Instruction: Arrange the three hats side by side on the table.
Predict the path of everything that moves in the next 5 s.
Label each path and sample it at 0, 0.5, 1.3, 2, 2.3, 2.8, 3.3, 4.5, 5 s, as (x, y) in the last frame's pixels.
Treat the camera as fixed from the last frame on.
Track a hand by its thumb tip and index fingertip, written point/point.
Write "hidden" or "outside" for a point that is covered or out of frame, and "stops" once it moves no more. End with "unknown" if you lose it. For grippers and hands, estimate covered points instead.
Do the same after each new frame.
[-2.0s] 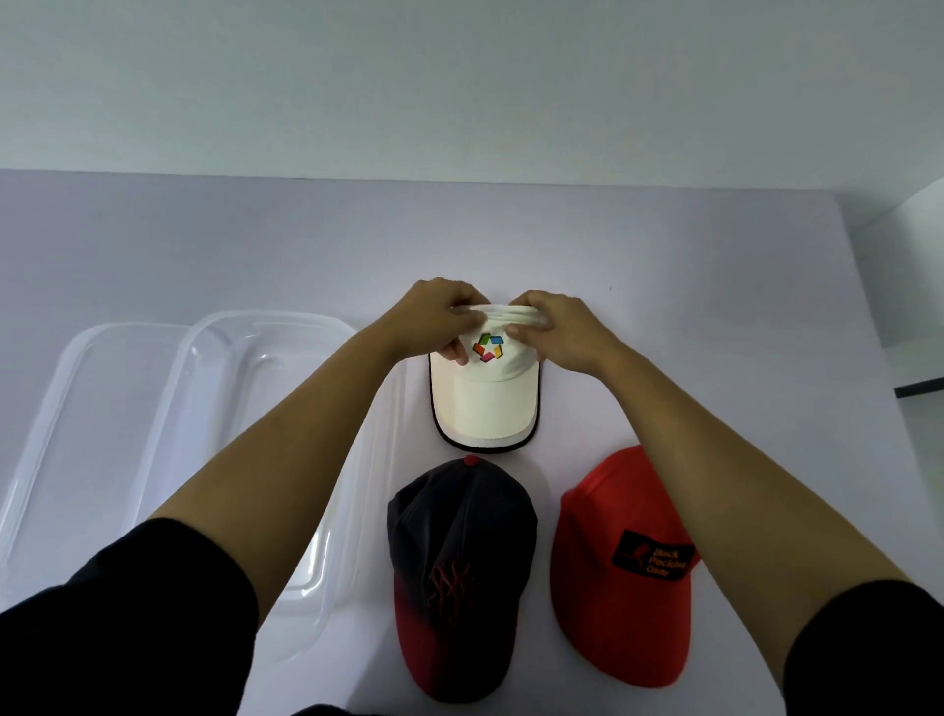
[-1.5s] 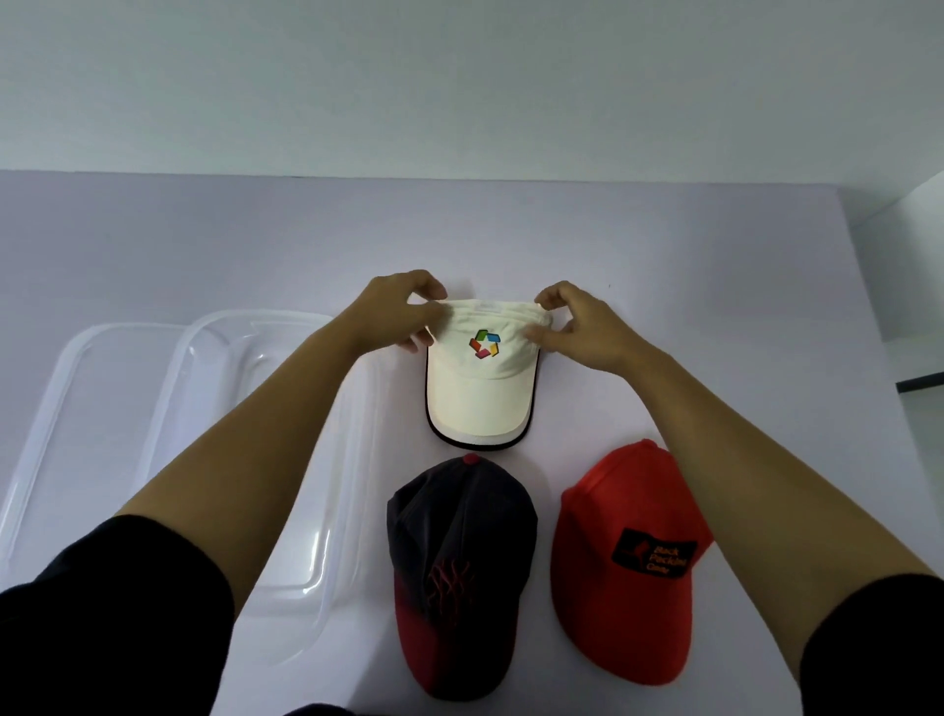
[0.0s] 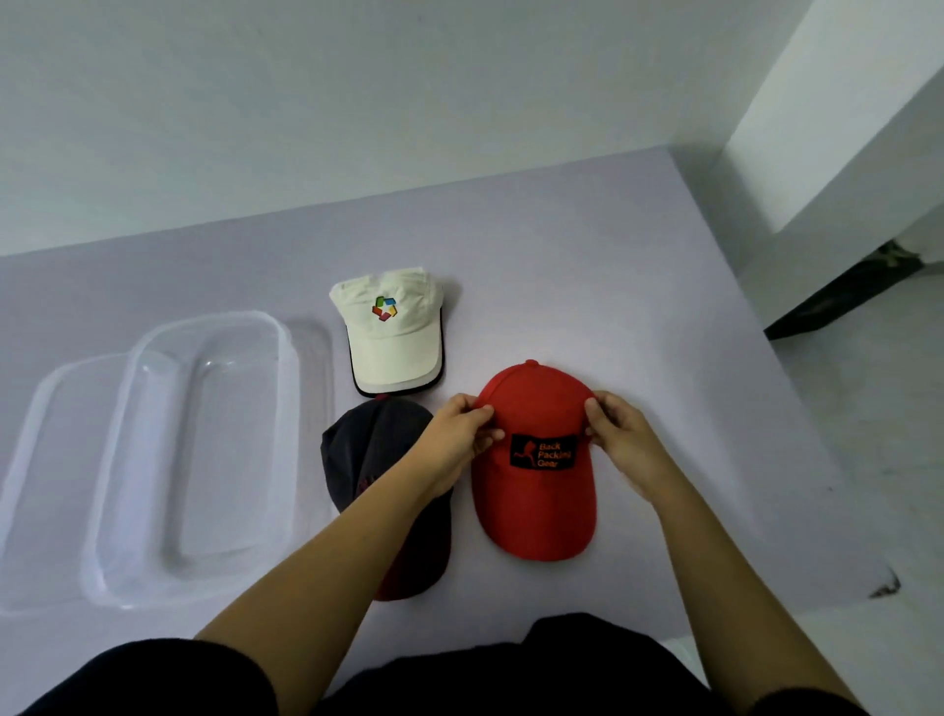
red cap with black patch: (534, 459) (544, 460) (540, 470) (549, 475) (540, 485) (553, 477) (543, 475) (536, 475) (527, 466)
left hand: (491, 408)/(493, 412) (495, 413)/(499, 417) (499, 408)/(503, 414) (510, 408)/(521, 416) (503, 405)/(504, 414) (495, 405)/(505, 416) (501, 384)/(499, 407) (513, 387)/(511, 389) (347, 366)/(358, 342)
right hand: (582, 404)/(571, 406) (590, 421)/(585, 402) (601, 400)/(590, 430) (604, 392)/(586, 417) (614, 390)/(602, 418) (591, 383)/(571, 406) (587, 385)/(570, 402) (532, 528)/(601, 436) (534, 476)/(566, 419)

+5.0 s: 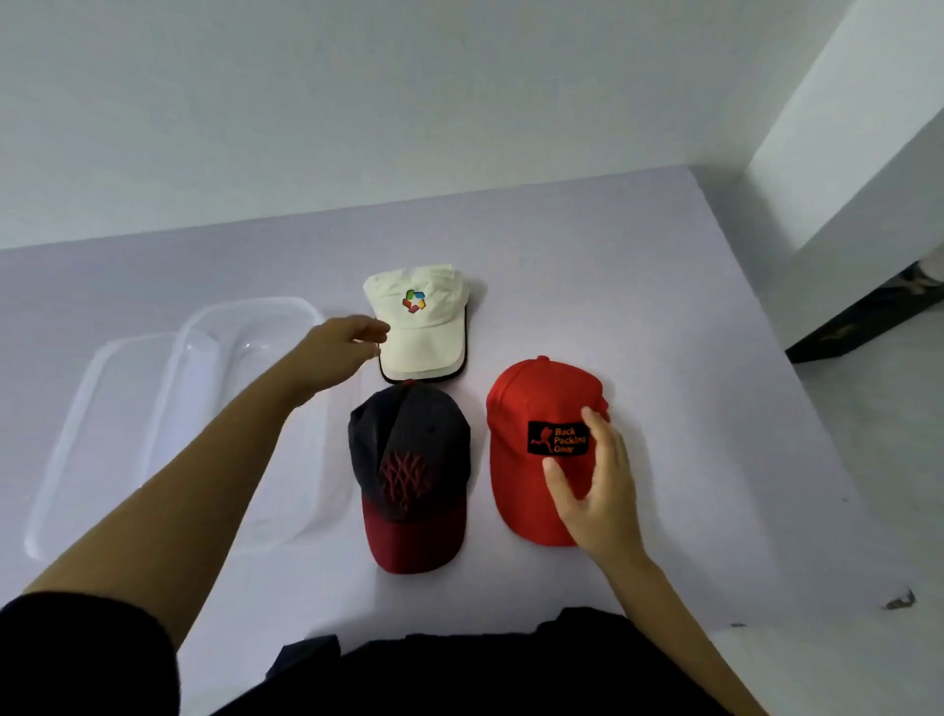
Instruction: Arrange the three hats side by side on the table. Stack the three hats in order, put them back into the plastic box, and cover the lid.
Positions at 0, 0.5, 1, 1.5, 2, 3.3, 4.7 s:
black cap with maroon brim: (410, 475) (404, 481) (393, 465) (396, 479) (402, 488) (197, 432) (229, 466)
left hand: (378, 347)/(389, 327) (378, 411)/(372, 426) (344, 347)/(362, 383) (315, 321)/(346, 367) (328, 340)/(352, 407) (165, 352)/(160, 391) (515, 397)/(486, 362)
right hand: (548, 457)/(581, 407) (428, 430)/(453, 416) (451, 369)/(439, 390) (511, 356)/(472, 381) (510, 362)/(472, 383) (293, 459)/(316, 431) (546, 452)/(621, 404)

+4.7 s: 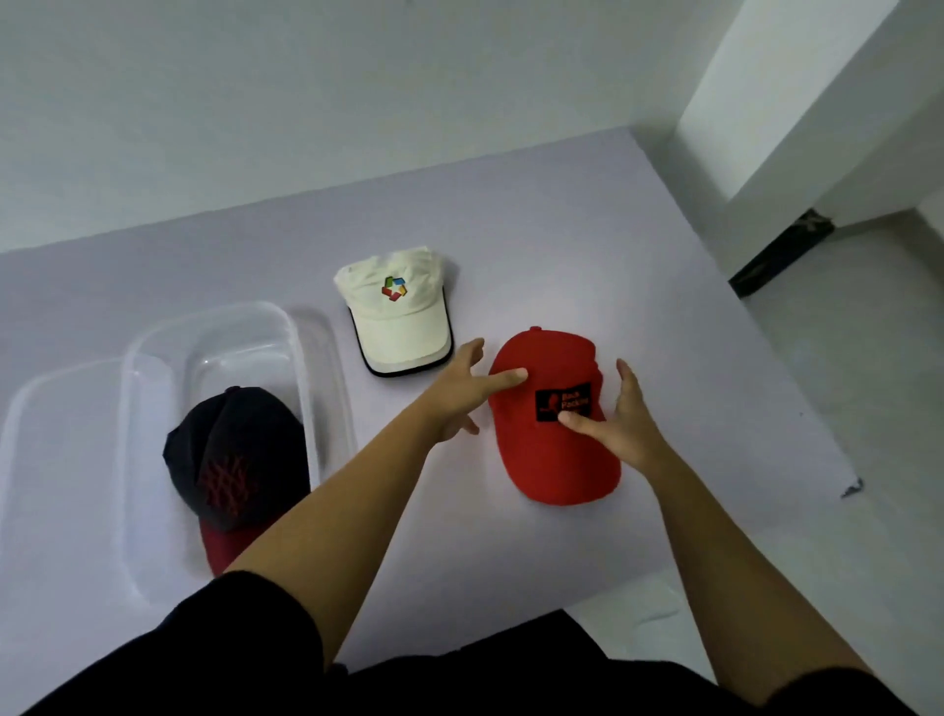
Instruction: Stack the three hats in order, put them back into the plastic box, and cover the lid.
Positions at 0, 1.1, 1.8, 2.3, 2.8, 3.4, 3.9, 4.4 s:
red cap with black patch: (552, 415) (276, 404) (0, 393) (20, 278) (156, 352) (195, 370) (198, 368) (207, 374)
black cap with maroon brim: (236, 475) (236, 475) (236, 475) (212, 483) (189, 488) (175, 487) (199, 484) (212, 484)
left hand: (526, 370)/(483, 340) (213, 344)/(270, 296) outside/(33, 327) outside/(49, 221) (133, 318)/(169, 319) (179, 371)/(211, 379) (178, 359)/(178, 357) (197, 412)/(186, 416)
right hand: (557, 418)/(613, 362) (297, 427)/(325, 310) (173, 348)/(223, 330) (208, 496)/(234, 372) (195, 524)/(202, 399) (196, 519)/(176, 399) (185, 442)/(244, 369) (199, 416)/(263, 408)

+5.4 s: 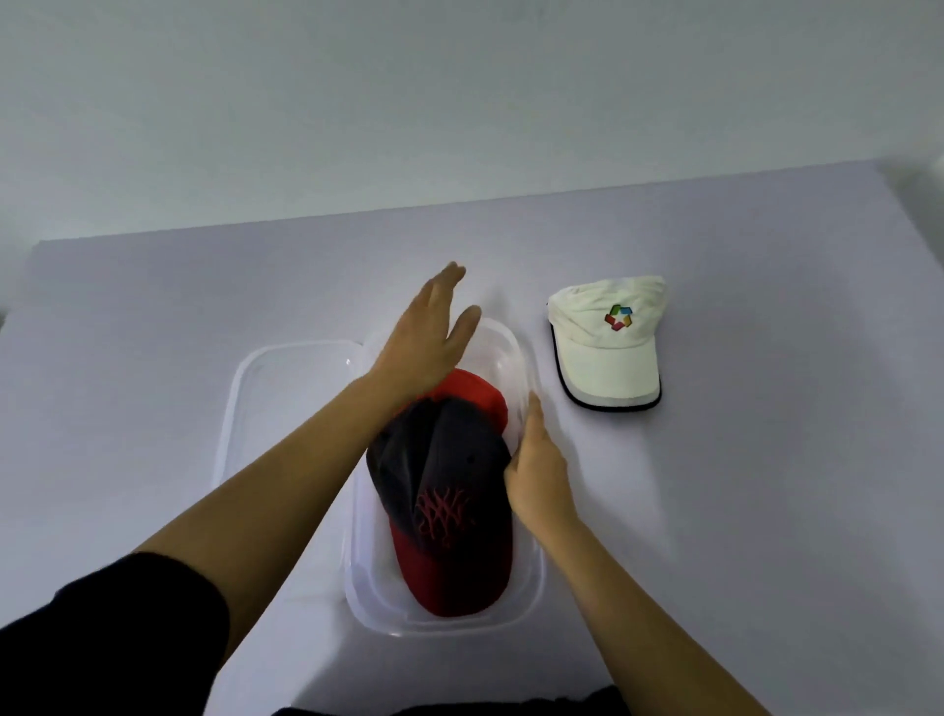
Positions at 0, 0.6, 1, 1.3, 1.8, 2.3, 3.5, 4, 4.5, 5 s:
white cap with colorful logo: (608, 341) (613, 346) (580, 274) (437, 275) (420, 324) (456, 363) (457, 366) (449, 364) (442, 367) (440, 361)
red cap with black patch: (472, 394) (472, 394) (472, 394) (472, 394) (421, 405) (418, 427) (439, 401) stops
left hand: (483, 303)/(466, 264) (606, 331)/(595, 318) (542, 267)/(529, 266) (410, 268)/(357, 263) (392, 349)/(397, 344) (424, 382)/(416, 384) (429, 378)/(422, 387) (408, 370)/(418, 352) (401, 363)/(406, 361) (399, 348)/(398, 354)
right hand: (515, 447)/(535, 388) (509, 447)/(534, 388) (478, 438)/(517, 382) (425, 511)/(465, 371) (430, 529)/(456, 403) (429, 533)/(456, 410) (468, 449)/(480, 379) (499, 368)/(491, 344) (480, 362)/(491, 363) (477, 350)/(487, 346)

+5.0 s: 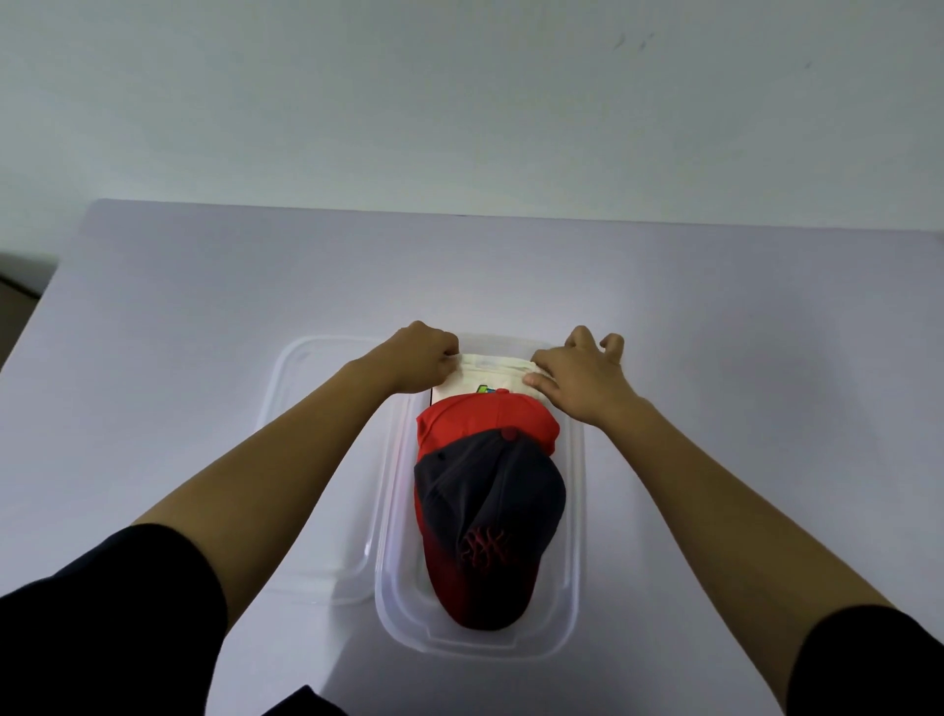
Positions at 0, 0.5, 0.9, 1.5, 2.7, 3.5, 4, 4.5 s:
clear plastic lid: (319, 468) (319, 468) (319, 468) (319, 468) (324, 470) (218, 408) (481, 504) (480, 503)
left hand: (449, 356)/(444, 362) (430, 412)/(443, 401) (437, 404)/(432, 401) (444, 419)/(451, 362) (299, 464)/(243, 457) (161, 374)/(87, 313) (415, 459)/(377, 415) (421, 455)/(394, 409)
right hand: (528, 370)/(535, 366) (545, 421)/(545, 418) (537, 401)/(545, 400) (535, 397)/(542, 359) (555, 511)/(586, 466) (571, 497)/(603, 450) (559, 503)/(589, 459) (550, 491)/(586, 448)

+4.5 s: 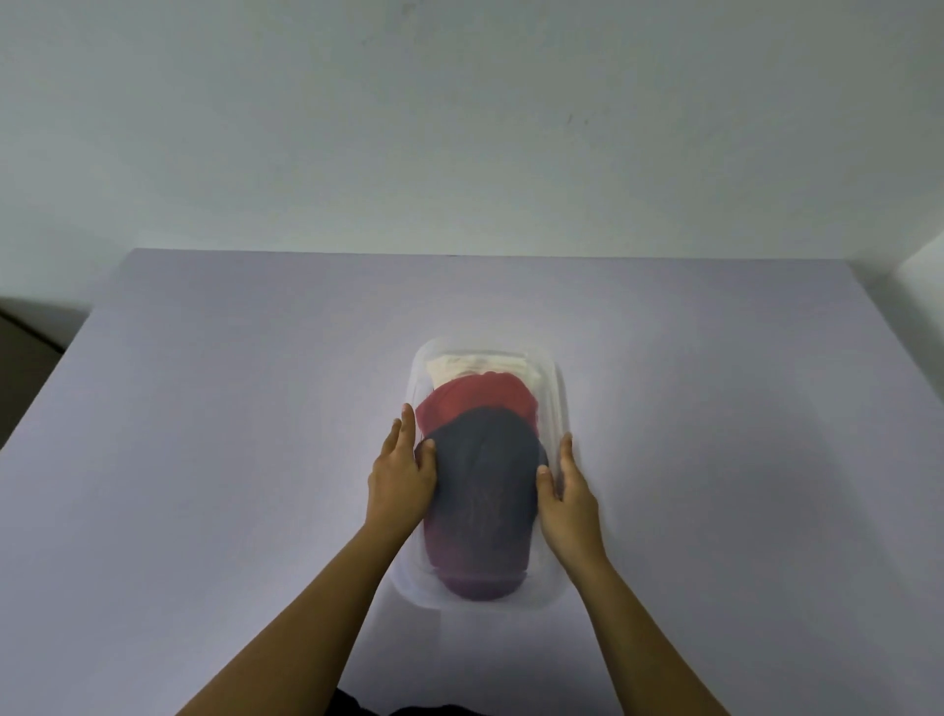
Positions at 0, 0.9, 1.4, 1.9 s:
white cap with colorful logo: (484, 365) (484, 365) (500, 259) (496, 231)
red cap with black patch: (478, 393) (478, 393) (497, 281) (495, 251)
black cap with maroon brim: (481, 500) (481, 500) (506, 361) (502, 324)
clear plastic box: (481, 477) (481, 470) (506, 342) (501, 306)
clear plastic lid: (481, 472) (481, 464) (506, 332) (502, 295)
left hand: (429, 437)/(405, 402) (428, 430)/(408, 398) (457, 311)/(439, 291) (457, 276)/(440, 258)
right hand: (539, 461)/(567, 427) (541, 456)/(567, 426) (556, 326)/(573, 309) (548, 291)/(565, 274)

